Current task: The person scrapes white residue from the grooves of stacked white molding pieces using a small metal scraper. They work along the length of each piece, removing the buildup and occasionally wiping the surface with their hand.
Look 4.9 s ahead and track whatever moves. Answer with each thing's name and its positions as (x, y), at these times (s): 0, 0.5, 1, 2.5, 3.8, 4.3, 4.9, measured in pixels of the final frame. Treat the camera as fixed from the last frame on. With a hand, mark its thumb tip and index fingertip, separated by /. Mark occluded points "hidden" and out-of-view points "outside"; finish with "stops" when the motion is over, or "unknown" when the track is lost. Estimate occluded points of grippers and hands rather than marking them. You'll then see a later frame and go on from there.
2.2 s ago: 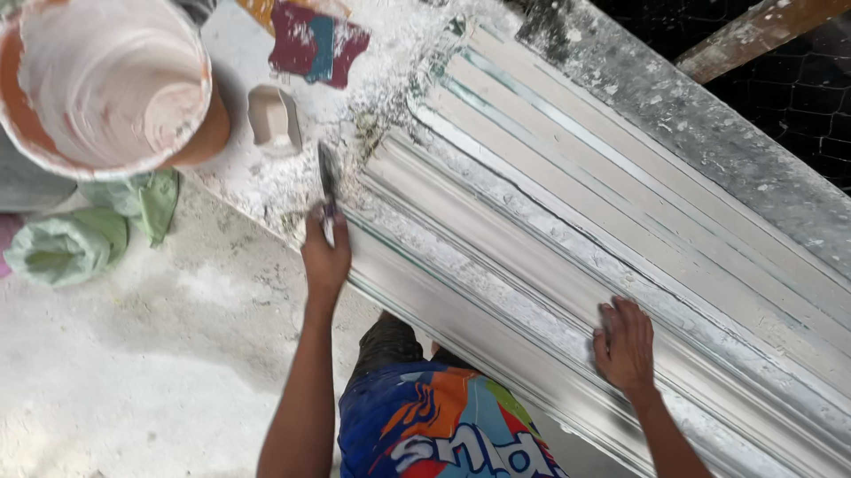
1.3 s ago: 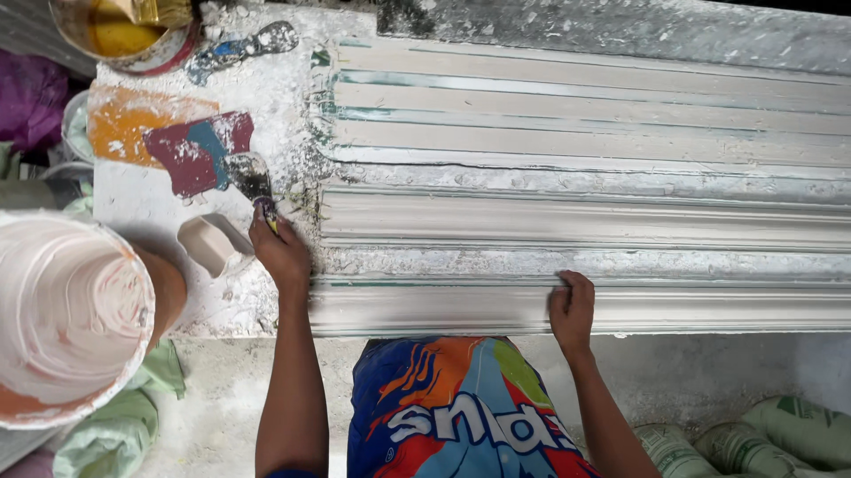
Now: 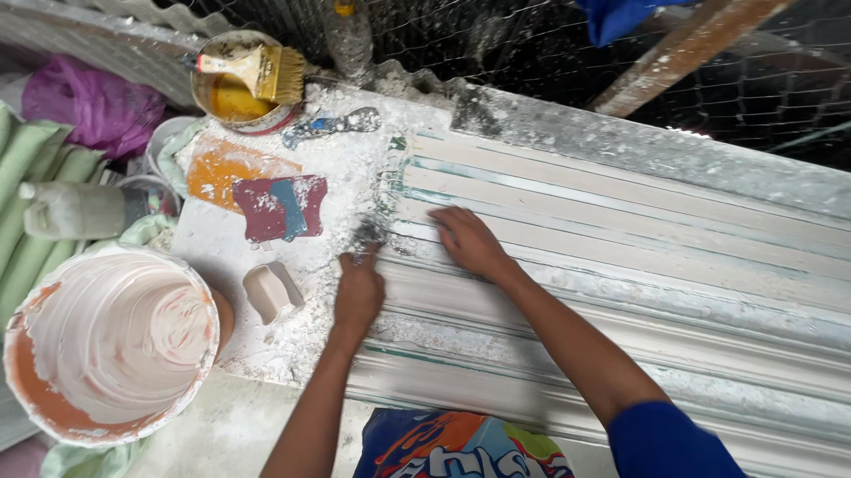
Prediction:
small metal scraper with purple and yellow handle: (364, 252) (375, 240) (380, 215) (385, 186) (398, 142) (386, 156) (383, 187)
left hand: (372, 278)/(374, 249) (378, 268)/(391, 237) (383, 238)/(397, 214) (384, 207)/(400, 187) (401, 157)/(415, 143) (392, 174)/(402, 151) (382, 215)/(398, 188)
right hand: (439, 229)/(428, 214) (423, 203)/(426, 209) (398, 176)/(381, 160) (433, 151)/(434, 154) (435, 145)/(448, 156) (428, 147)/(426, 129) (427, 147)/(426, 138)

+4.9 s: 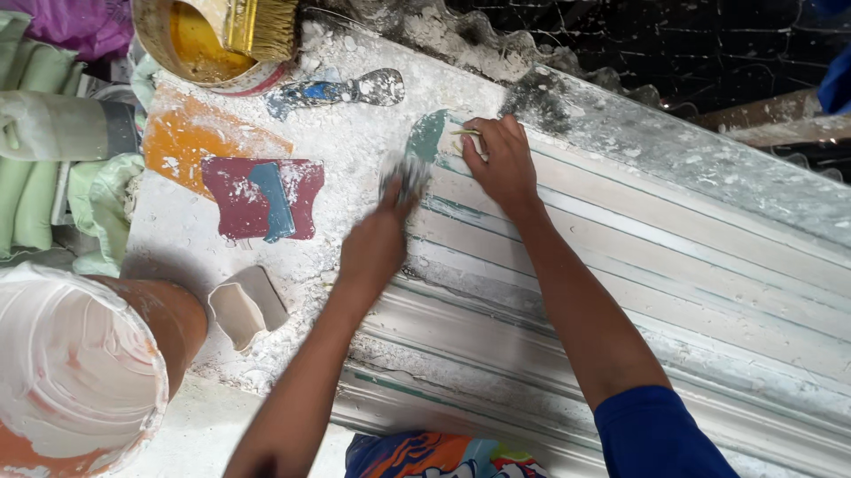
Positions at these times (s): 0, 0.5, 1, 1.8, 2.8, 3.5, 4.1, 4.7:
small metal scraper with purple and yellow handle: (398, 197) (373, 256) (384, 305) (565, 314) (493, 298) (477, 301) (484, 309) (475, 289)
left hand: (392, 237)/(417, 198) (380, 293)/(395, 250) (396, 343)/(378, 291) (565, 313)/(563, 287) (488, 295)/(495, 270) (463, 301)/(472, 274) (473, 342)/(495, 301) (456, 300)/(494, 305)
right hand: (465, 139)/(466, 127) (479, 153)/(482, 140) (557, 339)/(554, 335) (583, 345)/(574, 317) (510, 323)/(503, 294) (477, 330)/(479, 297) (583, 427)/(610, 404) (645, 428)/(691, 428)

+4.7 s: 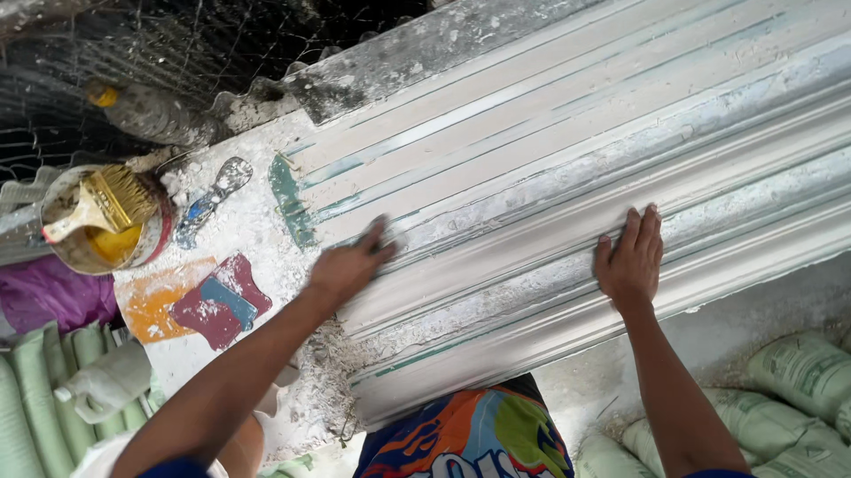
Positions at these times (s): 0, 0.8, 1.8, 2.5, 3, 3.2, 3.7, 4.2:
small metal scraper with purple and yellow handle: (374, 248) (542, 170) (604, 162) (719, 114) outside (847, 48) outside outside
left hand: (365, 266)/(400, 248) (550, 184)/(559, 177) (596, 175)/(620, 162) (714, 130)/(736, 117) outside (842, 63)/outside outside outside
right hand: (603, 241)/(633, 210) (607, 236)/(637, 207) (816, 158)/outside (823, 151)/outside (828, 153)/outside outside outside outside

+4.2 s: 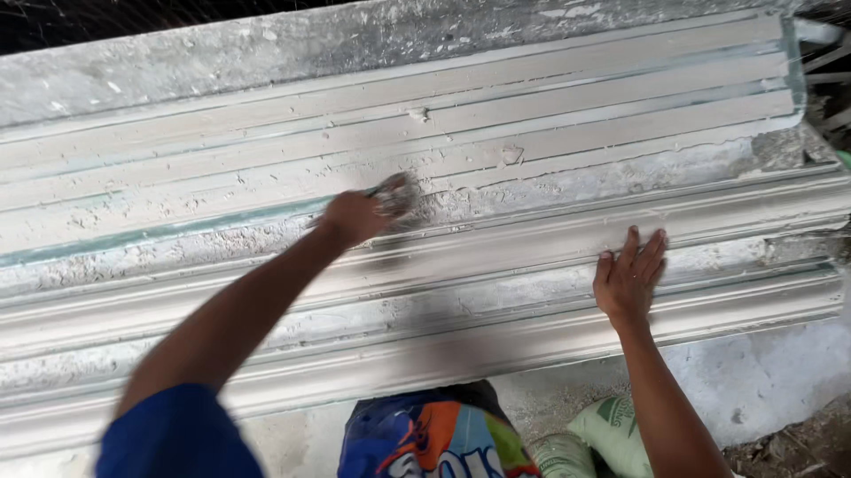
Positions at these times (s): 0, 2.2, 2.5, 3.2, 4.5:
small metal scraper with purple and yellow handle: (386, 202) (531, 173) (706, 143) (778, 127) (436, 386)
left hand: (367, 221)/(368, 221) (535, 190)/(562, 180) (684, 142)/(682, 126) (779, 133)/(789, 134) (446, 399)/(433, 380)
right hand: (604, 255)/(632, 227) (812, 195)/outside (809, 197)/outside (820, 193)/outside (694, 230)/(746, 203)

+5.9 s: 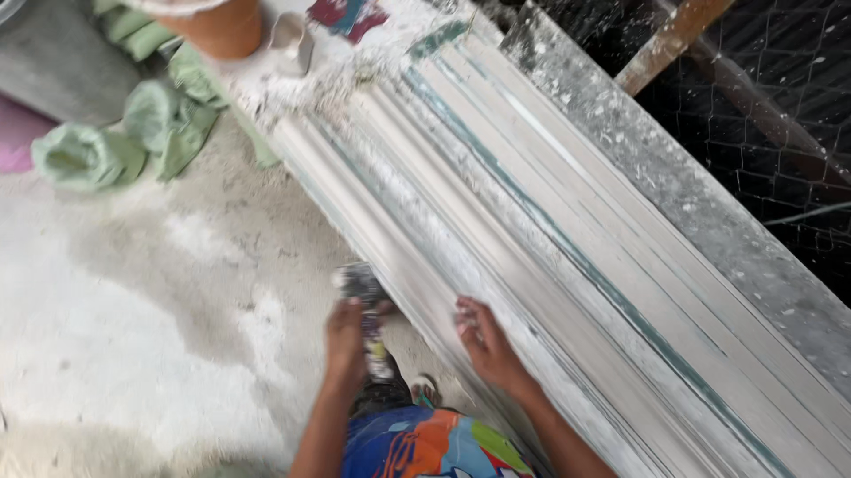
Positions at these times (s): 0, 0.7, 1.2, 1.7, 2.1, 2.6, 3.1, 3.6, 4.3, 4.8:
small metal scraper with purple and yellow handle: (366, 316) (498, 112) (469, 72) (456, 65) (499, 109) (474, 93) (484, 99) (485, 90) (543, 153) (586, 197)
left hand: (360, 303)/(371, 307) (493, 126)/(496, 105) (466, 83)/(467, 70) (452, 83)/(462, 64) (491, 118)/(501, 104) (459, 88)/(482, 115) (475, 100)/(496, 124) (470, 86)/(487, 113) (529, 152)/(543, 177) (570, 200)/(583, 221)
right hand: (467, 328)/(464, 302) (496, 118)/(501, 113) (472, 70)/(472, 68) (459, 67)/(464, 62) (457, 147)/(480, 126) (615, 308)/(637, 305) (611, 313)/(626, 308) (610, 318)/(624, 313) (608, 321)/(627, 315) (616, 323)/(634, 317)

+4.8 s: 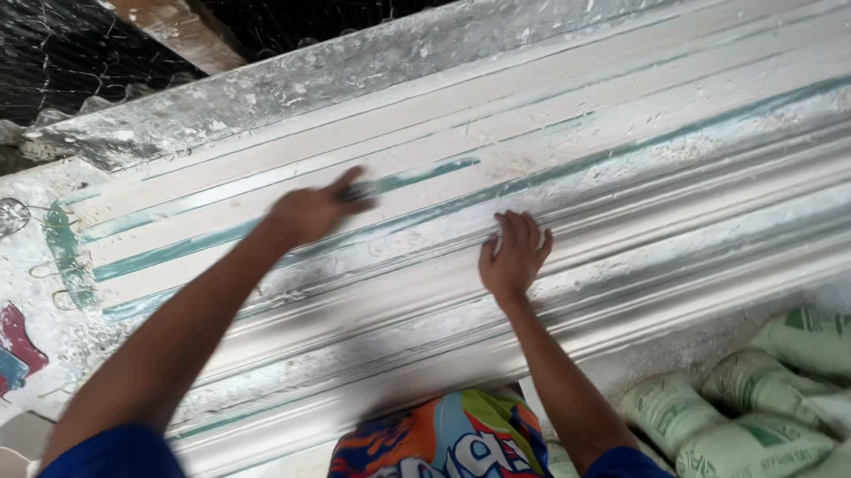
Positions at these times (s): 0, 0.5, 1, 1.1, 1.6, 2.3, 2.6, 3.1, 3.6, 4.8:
small metal scraper with purple and yellow handle: (346, 195) (487, 156) (564, 132) (541, 155) (641, 114) (716, 75) (615, 140) (711, 96) (821, 59) outside
left hand: (341, 218)/(373, 210) (466, 178)/(495, 168) (538, 165)/(568, 159) (524, 173)/(555, 164) (616, 140)/(645, 136) (692, 106)/(715, 104) (616, 154)/(631, 141) (694, 117)/(732, 105) (782, 89)/(817, 83) outside
right hand: (494, 240)/(497, 218) (581, 234)/(582, 212) (718, 166)/(733, 152) (718, 167)/(732, 153) (723, 166)/(735, 150) (739, 169)/(752, 146) outside outside outside outside

